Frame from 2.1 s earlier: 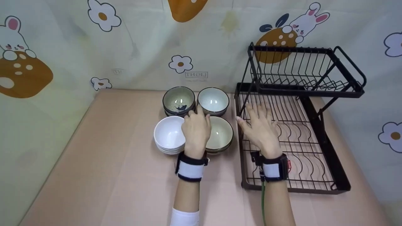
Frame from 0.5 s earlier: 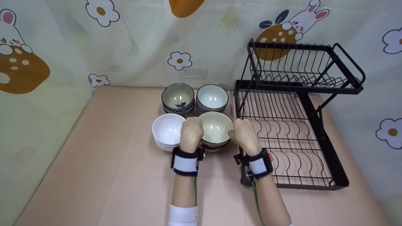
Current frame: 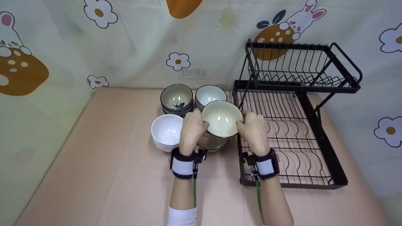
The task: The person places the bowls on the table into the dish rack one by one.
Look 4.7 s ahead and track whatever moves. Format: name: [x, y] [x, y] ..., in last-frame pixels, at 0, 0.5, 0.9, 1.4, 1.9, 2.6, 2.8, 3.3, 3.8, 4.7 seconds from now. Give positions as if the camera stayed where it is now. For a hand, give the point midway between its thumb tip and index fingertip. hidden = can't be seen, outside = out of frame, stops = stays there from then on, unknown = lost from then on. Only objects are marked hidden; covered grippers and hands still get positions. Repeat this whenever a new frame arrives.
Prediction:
cream bowl with dark rim: [222, 119] [235, 116] [245, 116] [249, 115] [262, 113] [272, 112] [272, 111] [265, 99] [252, 95] [246, 96]
left hand: [200, 123] [214, 120] [223, 120] [227, 121] [240, 125] [237, 132] stops
right hand: [238, 119] [250, 117] [258, 118] [263, 118] [274, 114] [283, 113] [282, 111] [268, 98] [253, 97] [239, 103]

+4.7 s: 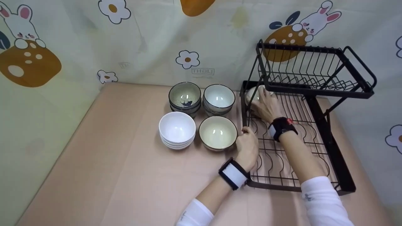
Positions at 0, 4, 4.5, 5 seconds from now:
cream bowl with dark rim: [254, 97] [262, 99] stops
cream bowl with dark rim: [218, 133] [223, 130] [232, 126] [243, 126]
right hand: [247, 103] [231, 122] [243, 121] [255, 122]

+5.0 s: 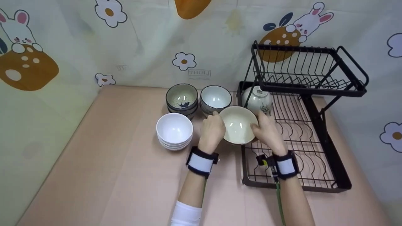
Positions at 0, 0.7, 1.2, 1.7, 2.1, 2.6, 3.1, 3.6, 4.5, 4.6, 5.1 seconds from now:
cream bowl with dark rim: [238, 126] [248, 124] [252, 124] [264, 121] [279, 117] [293, 114] [297, 108] [293, 102] [290, 102] stops
left hand: [215, 122] [224, 121] [228, 122] [242, 124] [242, 135] stops
right hand: [251, 122] [258, 120] [262, 120] [275, 115] [290, 112] [304, 109] [303, 97] [287, 100] [277, 103] stops

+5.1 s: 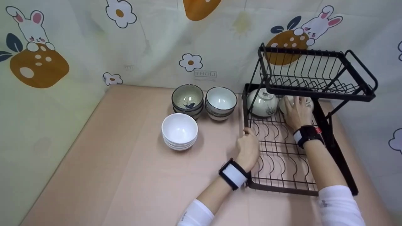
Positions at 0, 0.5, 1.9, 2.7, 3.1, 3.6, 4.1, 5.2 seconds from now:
pale blue bowl with dark rim: [221, 100] [221, 100] [221, 100] [221, 100] [221, 100] [222, 97] [227, 101] [261, 120]
right hand: [284, 105] [285, 107] [246, 137] [246, 140] [245, 140] [245, 140] [249, 129] [271, 122]

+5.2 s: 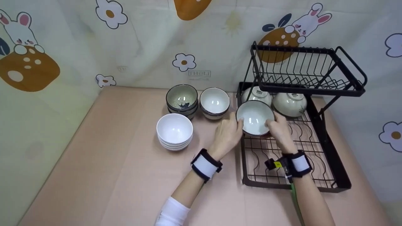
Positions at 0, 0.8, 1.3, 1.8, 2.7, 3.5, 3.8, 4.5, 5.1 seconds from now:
pale blue bowl with dark rim: [255, 118] [271, 113] [268, 117] [263, 118] [257, 121] [257, 121] [259, 116] stops
left hand: [237, 120] [247, 143] [245, 150] [245, 150] [245, 150] [221, 120] [208, 114] [202, 109] [202, 106]
right hand: [265, 119] [284, 116] [281, 114] [268, 109] [257, 110] [260, 111] [251, 116] [237, 129] [237, 130]

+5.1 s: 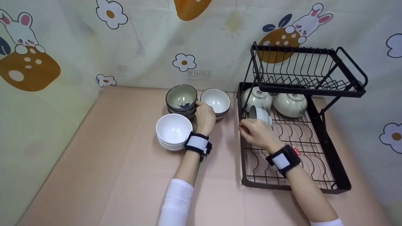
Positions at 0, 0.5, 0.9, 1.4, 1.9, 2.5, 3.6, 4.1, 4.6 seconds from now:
white bowl with dark rim: [215, 102] [221, 100] [233, 109] [245, 115] [259, 112] [282, 112] [290, 116] [280, 119] [272, 120]
left hand: [202, 106] [204, 105] [216, 114] [227, 118] [232, 131] [240, 143] stops
right hand: [237, 130] [243, 117] [248, 112] [256, 117] [270, 113] [296, 109] [306, 115] [290, 118] [281, 113]

